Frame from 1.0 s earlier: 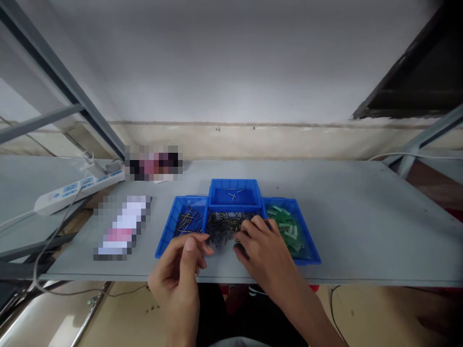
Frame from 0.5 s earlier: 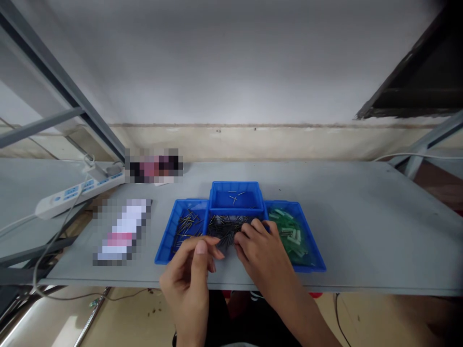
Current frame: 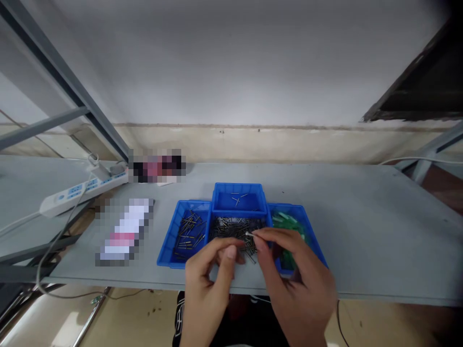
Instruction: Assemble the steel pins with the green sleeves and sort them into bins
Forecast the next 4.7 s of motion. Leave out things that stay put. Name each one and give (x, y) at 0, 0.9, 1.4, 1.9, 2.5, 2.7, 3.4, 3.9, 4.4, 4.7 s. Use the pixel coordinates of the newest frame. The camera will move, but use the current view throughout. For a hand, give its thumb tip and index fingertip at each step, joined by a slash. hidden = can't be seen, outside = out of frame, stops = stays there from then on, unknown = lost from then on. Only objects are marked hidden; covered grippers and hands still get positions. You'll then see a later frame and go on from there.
steel pin: (250, 234) (232, 242) (231, 245) (238, 250) (245, 251) (252, 257) (244, 249) (246, 248) hidden hidden
left hand: (234, 245)/(244, 248) (232, 243)/(232, 245) (232, 247)/(232, 248) (240, 252)/(241, 252) (240, 251)/(243, 257) (247, 253)/(249, 257) (242, 250)/(245, 254) (242, 250)/(243, 248) (193, 243)/(200, 253) (189, 249)/(196, 263)

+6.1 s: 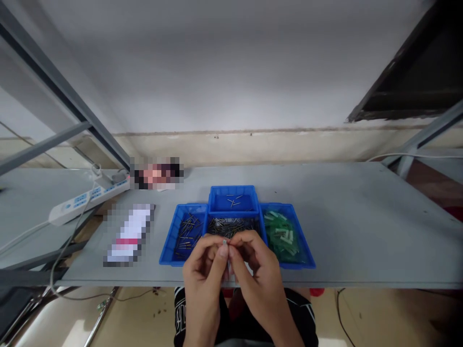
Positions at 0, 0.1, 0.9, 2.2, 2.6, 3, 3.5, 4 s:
steel pin: (226, 243) (224, 246) (238, 250) (253, 215) (243, 197) stops
left hand: (227, 244)/(226, 247) (225, 248)/(224, 252) (235, 250)/(238, 251) (229, 248)/(230, 235) (221, 250)/(229, 248) (219, 254)/(227, 252) (226, 250)/(233, 249) (235, 254)/(239, 241)
right hand: (230, 246)/(228, 252) (230, 249)/(227, 254) (246, 253)/(239, 247) (255, 215)/(254, 214) (252, 215)/(247, 210) (234, 249)/(234, 251) (236, 248)/(232, 246) (249, 243)/(247, 245)

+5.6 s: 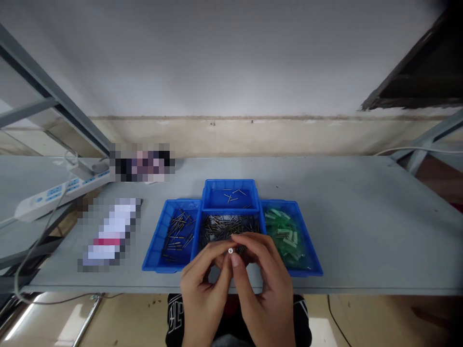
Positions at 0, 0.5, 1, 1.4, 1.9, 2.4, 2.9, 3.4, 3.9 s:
steel pin: (231, 251) (228, 253) (230, 252) (231, 256) (241, 228) hidden hidden hidden hidden
steel pin: hidden hidden hidden hidden hidden hidden hidden (235, 240) (222, 262)
left hand: (229, 253)/(238, 246) (229, 253)/(234, 250) (230, 254)/(236, 248) (228, 255)/(235, 250) (217, 251)/(216, 233) (199, 251)/(206, 245) (203, 252)/(209, 246) (213, 256)/(218, 248) (214, 262)/(213, 259)
right hand: (241, 255)/(232, 239) (240, 256)/(233, 249) (242, 257)/(233, 260) (239, 257)/(234, 259) (249, 230)/(243, 231) (230, 245)/(226, 247) (230, 244)/(222, 248) (239, 244)/(235, 248) (235, 267)/(229, 273)

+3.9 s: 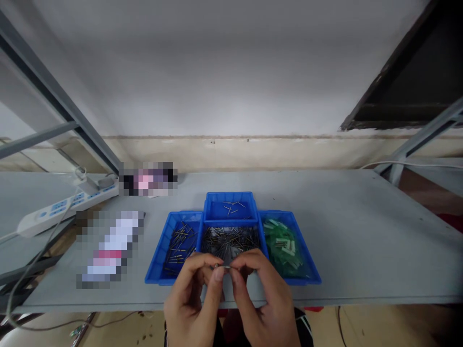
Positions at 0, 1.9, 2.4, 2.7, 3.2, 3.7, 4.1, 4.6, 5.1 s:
steel pin: (225, 267) (222, 266) (230, 259) (234, 261) (235, 263) (236, 262) (234, 262) (234, 206) hidden
left hand: (217, 267)/(217, 265) (222, 266)/(226, 268) (228, 261)/(232, 258) (232, 263)/(236, 259) (232, 264)/(239, 260) (234, 263)/(242, 259) (232, 264)/(236, 262) (203, 259)/(206, 256) (200, 261)/(206, 259)

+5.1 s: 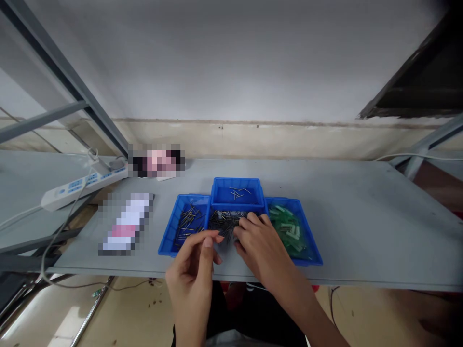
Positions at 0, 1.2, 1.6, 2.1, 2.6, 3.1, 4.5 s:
steel pin: hidden hidden (242, 233) (245, 240) (239, 245) (240, 240) (247, 242)
left hand: (210, 239)/(215, 238) (206, 234)/(211, 235) (233, 243)/(237, 237) (240, 246)/(246, 241) (238, 246)/(240, 253) (238, 242)/(242, 249) (241, 241)/(244, 241)
right hand: (236, 239)/(235, 241) (240, 231)/(237, 234) (250, 234)/(249, 236) (252, 243)/(248, 243) (243, 247)/(239, 245) (245, 243)/(241, 242) (253, 243)/(248, 243)

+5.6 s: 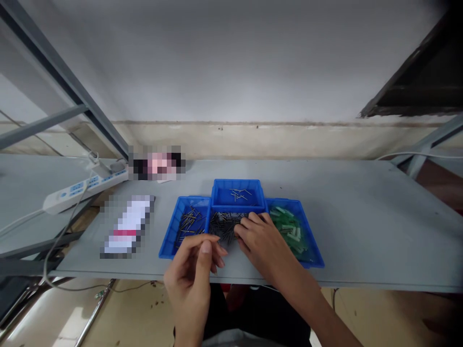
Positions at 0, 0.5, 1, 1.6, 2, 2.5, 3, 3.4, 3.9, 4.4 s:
steel pin: hidden (243, 245) (237, 247) (241, 247) (242, 245) (191, 235) hidden hidden hidden hidden
steel pin: hidden hidden hidden hidden hidden hidden hidden hidden (242, 246) (229, 247)
left hand: (207, 240)/(217, 242) (236, 249)/(243, 244) (233, 247)/(237, 252) (237, 249)/(241, 256) (235, 246)/(239, 253) (192, 241)/(186, 239) (182, 236)/(178, 234) (187, 237)/(185, 234) (232, 249)/(238, 243) (227, 249)/(231, 249)
right hand: (241, 234)/(237, 239) (250, 248)/(247, 250) (240, 248)/(237, 248) (247, 250)/(241, 249) (247, 249)/(241, 246) (261, 235)/(254, 230) (242, 230)/(236, 235) (240, 232)/(233, 236) (250, 246)/(249, 249) (242, 244)/(238, 250)

